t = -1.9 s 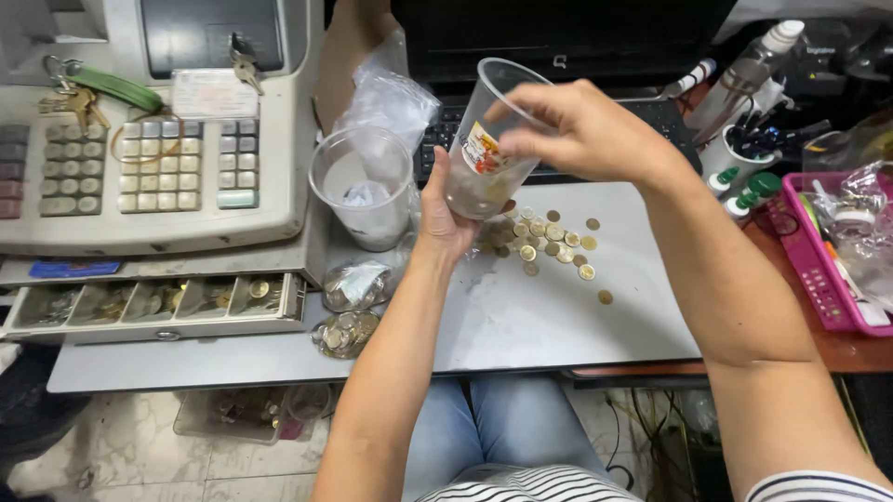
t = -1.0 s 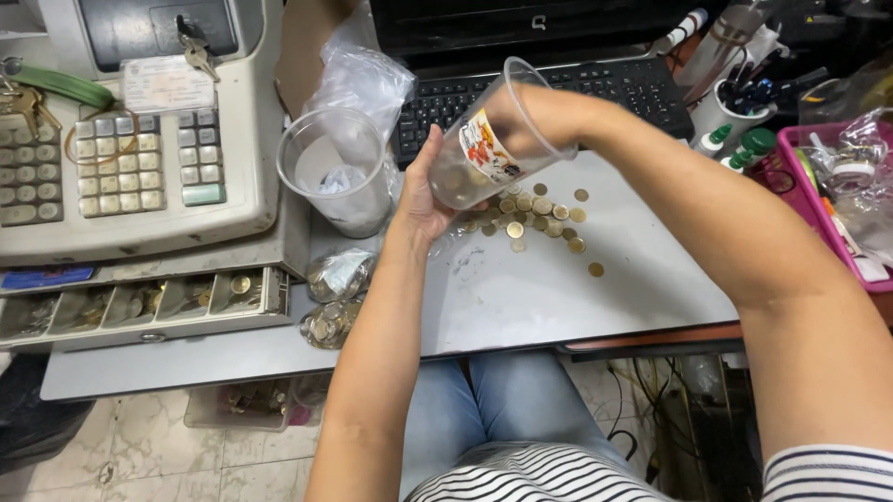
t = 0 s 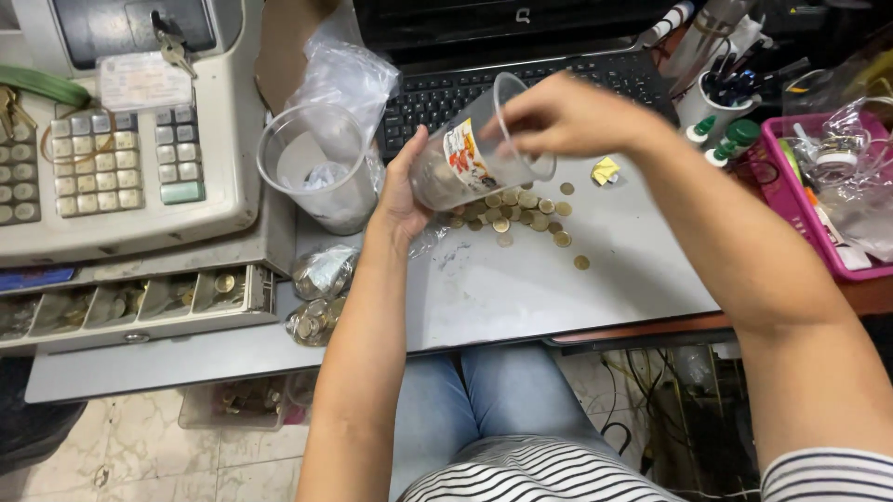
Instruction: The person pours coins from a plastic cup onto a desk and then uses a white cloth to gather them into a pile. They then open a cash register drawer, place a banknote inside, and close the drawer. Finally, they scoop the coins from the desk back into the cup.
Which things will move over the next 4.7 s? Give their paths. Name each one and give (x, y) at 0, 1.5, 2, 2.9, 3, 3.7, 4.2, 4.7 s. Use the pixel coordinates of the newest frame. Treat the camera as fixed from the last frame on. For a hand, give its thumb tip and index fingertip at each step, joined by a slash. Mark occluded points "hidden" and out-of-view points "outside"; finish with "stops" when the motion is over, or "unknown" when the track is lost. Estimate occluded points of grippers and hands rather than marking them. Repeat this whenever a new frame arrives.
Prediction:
clear plastic cup with colorful label: (479, 148) (452, 121) stops
small clear plastic coin bag: (442, 177) (545, 173) (539, 183) (526, 171) (526, 171) (528, 167) (526, 149) (536, 139)
left hand: (423, 129)/(459, 144) (395, 115)/(409, 119) stops
right hand: (501, 154)/(481, 138) (576, 146)/(572, 144) (537, 166)/(542, 163) (561, 98)/(558, 101) (548, 115)/(549, 116) (542, 126)/(544, 133) (541, 116)/(537, 113) (543, 104)/(539, 103)

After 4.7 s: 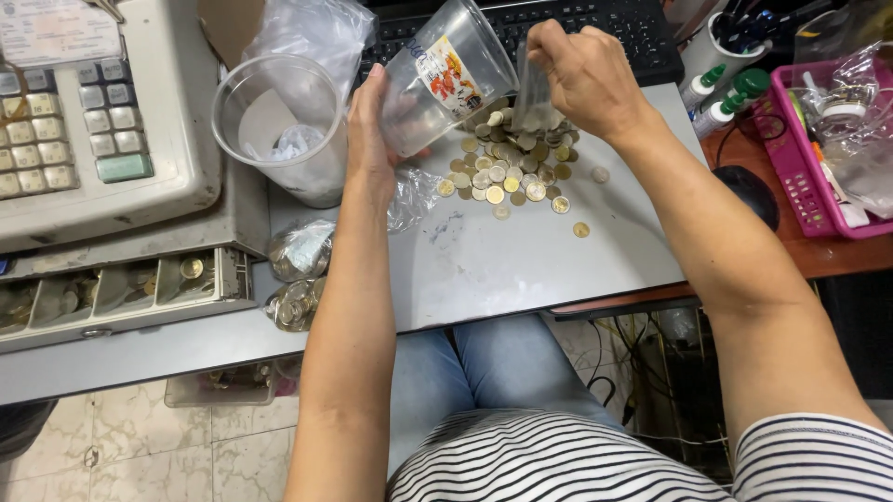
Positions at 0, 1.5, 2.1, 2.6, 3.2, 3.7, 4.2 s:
clear plastic cup with colorful label: (445, 79) (456, 73) outside (465, 90) (457, 73) (452, 92) (455, 94)
plain clear plastic cup: (286, 130) (286, 130) (286, 130) (286, 130) (289, 125) (292, 6) hidden
small clear plastic coin bag: (536, 92) outside outside outside (339, 189) (332, 182) (332, 182)
white plastic bag: (296, 144) (296, 144) (296, 144) (296, 144) (296, 144) (293, 19) hidden
left hand: (380, 70)/(383, 68) (382, 68)/(410, 76) (350, 73)/(414, 82) (469, 105)/(448, 78) (458, 105)/(437, 86) (460, 98)/(433, 78) (469, 116)/(414, 58)
right hand: (543, 50)/(540, 49) (560, 1)/outside outside outside (322, 156)/(337, 148) outside unknown

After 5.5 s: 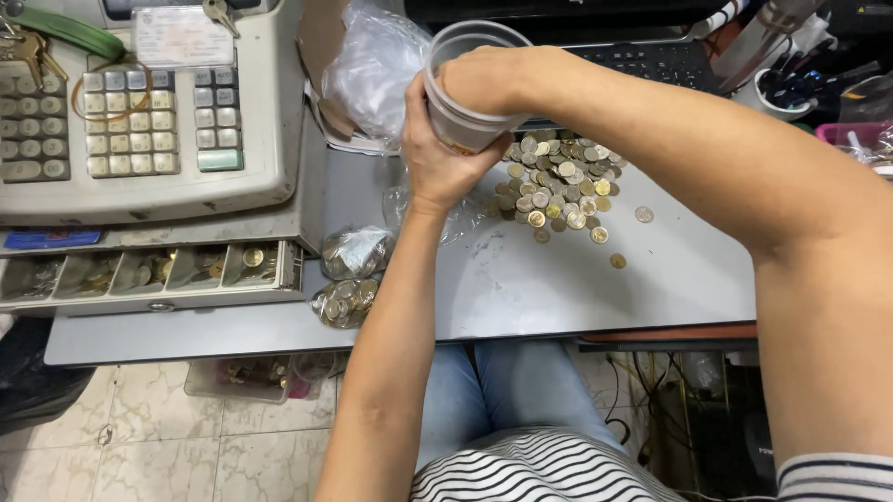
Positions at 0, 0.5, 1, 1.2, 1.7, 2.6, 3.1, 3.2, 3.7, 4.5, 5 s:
clear plastic cup with colorful label: (467, 114) (485, 108) (484, 112) (474, 106) (517, 136) (485, 133) (480, 127) (477, 121) (399, 106) (356, 170) (356, 170)
plain clear plastic cup: (473, 92) (490, 88) (492, 95) (481, 89) (530, 131) (500, 139) (494, 136) (491, 131) (401, 96) (348, 152) (348, 152)
white plastic bag: hidden hidden (638, 55) (633, 111) (616, 180) (616, 170) (617, 170) (614, 170) (612, 174) (661, 163) (570, 262)
left hand: (506, 137)/(429, 68) (514, 140)/(437, 65) (509, 140)/(442, 66) (500, 138)/(432, 64) (513, 164)/(503, 90) (484, 152)/(543, 108) (505, 137)/(540, 125) (503, 138)/(539, 123) (430, 165)/(341, 76) (436, 252)/(422, 222) (536, 249)/(536, 246)

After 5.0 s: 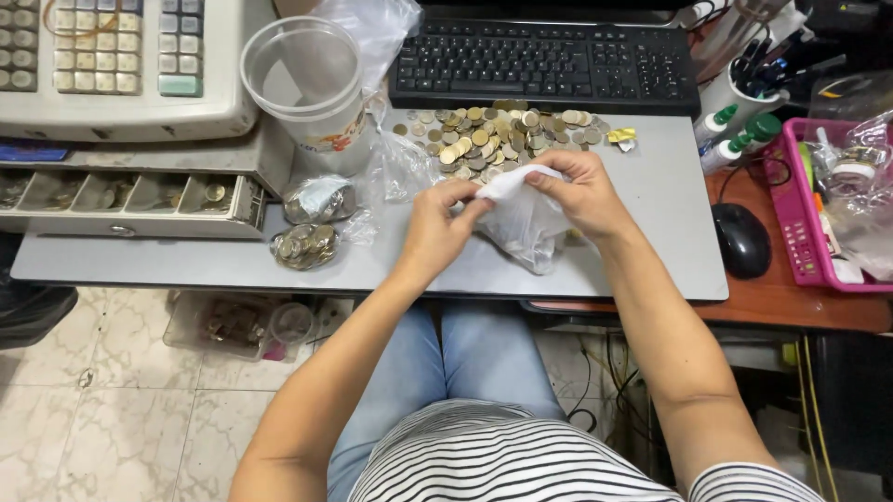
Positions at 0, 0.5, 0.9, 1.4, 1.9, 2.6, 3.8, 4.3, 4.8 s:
white plastic bag: (522, 216) (521, 191) (516, 178) (518, 208) (512, 244) (544, 167) (545, 140) (548, 128) (546, 128)
left hand: (491, 202)/(492, 200) (506, 147)/(514, 149) (484, 122)/(499, 130) (497, 197)/(460, 205) (469, 244)/(475, 226) (522, 197)/(513, 180) (490, 157)/(504, 142) (497, 130)/(512, 110) (492, 120)/(505, 114)
right hand: (521, 174)/(518, 179) (517, 178)/(518, 173) (530, 158)/(522, 164) (549, 185)/(556, 186) (526, 258)/(539, 228) (565, 144)/(547, 142) (562, 119)/(557, 114) (576, 112)/(564, 116) (583, 111)/(578, 109)

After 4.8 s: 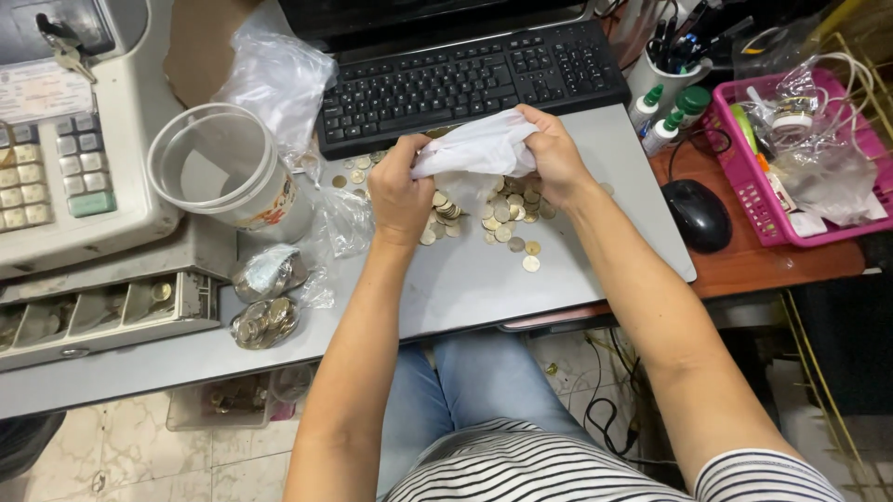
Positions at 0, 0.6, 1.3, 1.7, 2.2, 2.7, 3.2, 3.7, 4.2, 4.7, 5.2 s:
small clear plastic coin bag: (338, 216) (338, 216) (333, 226) (318, 251) (318, 306) hidden hidden hidden hidden hidden hidden
white plastic bag: (474, 151) (535, 143) (460, 187) (396, 229) (358, 298) (224, 463) outside hidden hidden hidden hidden
crumpled empty clear plastic bag: (353, 227) (353, 227) (351, 233) (322, 264) (307, 324) (170, 483) outside hidden hidden hidden hidden
clear plastic bag of coins: (265, 322) (265, 322) (265, 322) (265, 322) (265, 322) (265, 322) (265, 322) (265, 322) (265, 322) (265, 322) (342, 312)
left hand: (420, 154)/(430, 146) (508, 189)/(504, 162) (385, 247)/(396, 239) (359, 270)/(336, 242) (340, 304)/(333, 282) (233, 435)/(221, 425) outside outside outside outside (362, 324)/(336, 291)
right hand: (507, 125)/(500, 125) (508, 148)/(500, 120) (470, 185)/(448, 158) (423, 215)/(378, 224) (365, 304)/(306, 288) (250, 487)/(178, 465) (371, 431)/(343, 416) (403, 405)/(393, 391) (357, 424)/(343, 418) (305, 318)/(290, 290) (326, 306)/(335, 308)

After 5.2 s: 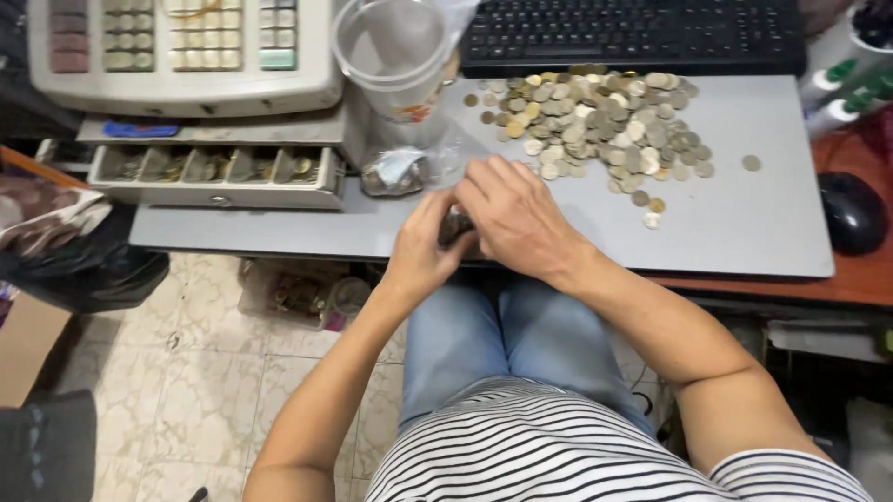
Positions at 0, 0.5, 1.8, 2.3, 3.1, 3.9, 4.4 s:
clear plastic bag of coins: (455, 223) (462, 204) (565, 99) (549, 97) (537, 69) (577, 74) (586, 66)
left hand: (475, 236)/(461, 198) (463, 174)/(475, 187) (575, 41)/(573, 72) (576, 70)/(561, 75) (547, 59)/(526, 65) (592, 94)/(569, 62) (561, 57)/(566, 33)
right hand: (462, 204)/(469, 208) (531, 193)/(529, 193) (594, 92)/(607, 25) (576, 108)/(583, 109) (617, 68)/(631, 111) (596, 68)/(593, 73) (615, 59)/(606, 58)

